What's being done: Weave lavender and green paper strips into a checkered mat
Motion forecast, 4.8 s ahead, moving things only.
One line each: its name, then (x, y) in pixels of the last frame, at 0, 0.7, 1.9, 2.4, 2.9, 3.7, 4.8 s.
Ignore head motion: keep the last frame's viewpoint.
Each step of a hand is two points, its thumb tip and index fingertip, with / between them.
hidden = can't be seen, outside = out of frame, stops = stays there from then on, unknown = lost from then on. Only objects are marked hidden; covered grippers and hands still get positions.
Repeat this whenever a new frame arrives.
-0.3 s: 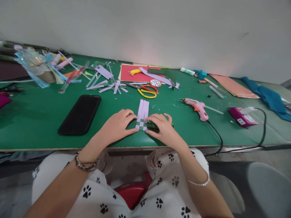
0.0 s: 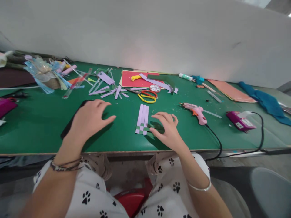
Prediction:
left hand: (114, 117)/(110, 107) (102, 109)/(85, 100) (144, 133)/(147, 124) (143, 134)/(146, 123) (140, 133)/(145, 125) (137, 133)/(134, 130) (139, 145)/(142, 141)
right hand: (151, 127)/(150, 120) (153, 126)/(151, 121) (149, 134)/(146, 128) (149, 134)/(146, 125) (149, 133)/(145, 126) (146, 134)/(145, 129) (149, 132)/(145, 127)

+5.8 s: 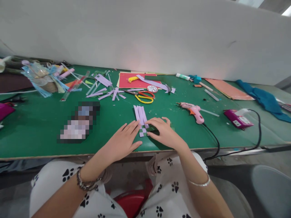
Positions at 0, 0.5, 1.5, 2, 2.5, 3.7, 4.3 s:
lavender and green woven paper mat: (142, 124) (143, 123) (142, 124) (131, 131) (131, 124) stops
left hand: (141, 141)/(141, 126) (144, 130)/(144, 120) (141, 113)/(135, 95) (135, 117)/(127, 100) (125, 115)/(114, 96) (130, 131)/(128, 117) (124, 124)/(116, 112)
right hand: (148, 132)/(144, 126) (148, 133)/(144, 127) (148, 134)/(144, 122) (148, 132)/(144, 124) (154, 123)/(150, 118) (142, 129)/(137, 127) (142, 130)/(137, 128)

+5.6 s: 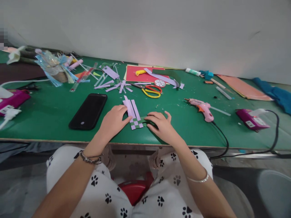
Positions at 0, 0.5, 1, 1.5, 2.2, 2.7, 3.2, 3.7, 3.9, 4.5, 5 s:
left hand: (130, 116)/(128, 112) (140, 126)/(141, 115) (140, 126)/(141, 114) (141, 126)/(141, 114) (139, 125)/(140, 115) (137, 125)/(140, 116) unknown
right hand: (148, 123)/(144, 122) (149, 122)/(144, 119) (153, 124)/(151, 121) (151, 125)/(149, 123) (147, 126)/(148, 125) (147, 122)/(152, 127) (143, 125)/(148, 127) (151, 122)/(157, 129) (155, 122)/(158, 126) (159, 118)/(162, 121) (193, 102)/(193, 103)

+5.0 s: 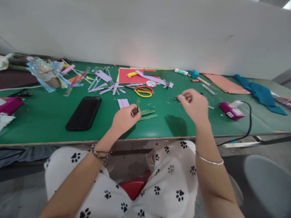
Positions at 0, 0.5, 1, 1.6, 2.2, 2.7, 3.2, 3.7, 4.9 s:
pink hot glue gun: (187, 101) (188, 102) (171, 103) (155, 110) (155, 111) (158, 111) (163, 110) (170, 110) (176, 106)
left hand: (139, 113)/(138, 115) (130, 113)/(128, 123) (123, 112)/(125, 122) (119, 111)/(126, 118) (120, 111)/(125, 123) (119, 111)/(124, 121) (120, 111)/(120, 124) (120, 111)/(122, 121) (120, 112)/(119, 124)
right hand: (178, 98)/(179, 99) (191, 110)/(193, 109) (168, 112)/(175, 110) (156, 119)/(161, 114) (158, 119)/(161, 114) (161, 118)/(164, 114) (166, 118)/(170, 114) (172, 117)/(176, 114) (180, 115)/(183, 109)

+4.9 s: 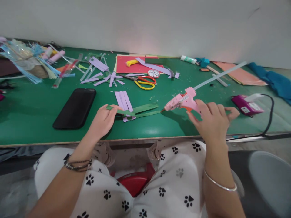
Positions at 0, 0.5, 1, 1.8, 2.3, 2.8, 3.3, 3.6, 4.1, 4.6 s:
pink hot glue gun: (185, 101) (181, 98) (199, 91) (195, 97) stops
left hand: (117, 107)/(116, 122) (117, 108)/(124, 116) (117, 108)/(125, 116) (128, 118)/(128, 117) (128, 120)/(134, 120) stops
right hand: (189, 111)/(192, 104) (189, 105)/(190, 100) (199, 96)/(203, 100) (137, 107)/(134, 107) (149, 108)/(147, 107) (153, 109)/(152, 110) (156, 108)/(154, 111) (157, 108)/(155, 111) (157, 109)/(155, 110) (159, 109)/(157, 110)

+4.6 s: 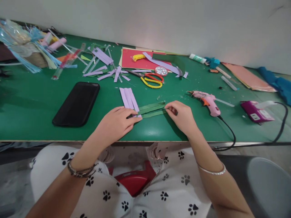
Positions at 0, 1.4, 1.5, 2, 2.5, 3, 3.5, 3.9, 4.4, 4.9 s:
left hand: (133, 121)/(140, 120) (134, 121)/(140, 120) (134, 121)/(140, 119) (133, 120)/(140, 120) (133, 121)/(140, 120) (133, 121)/(140, 120) (133, 121)/(140, 120) (133, 121)/(140, 119) (133, 119)/(141, 108) (134, 120)/(137, 108)
right hand: (168, 110)/(165, 112) (146, 130)/(148, 117) (147, 129)/(148, 117) (159, 122)/(157, 115) (156, 128)/(155, 116) (167, 121)/(165, 111) (157, 126)/(158, 115) (148, 129)/(150, 116) (158, 118)/(153, 107) (152, 114)/(149, 109)

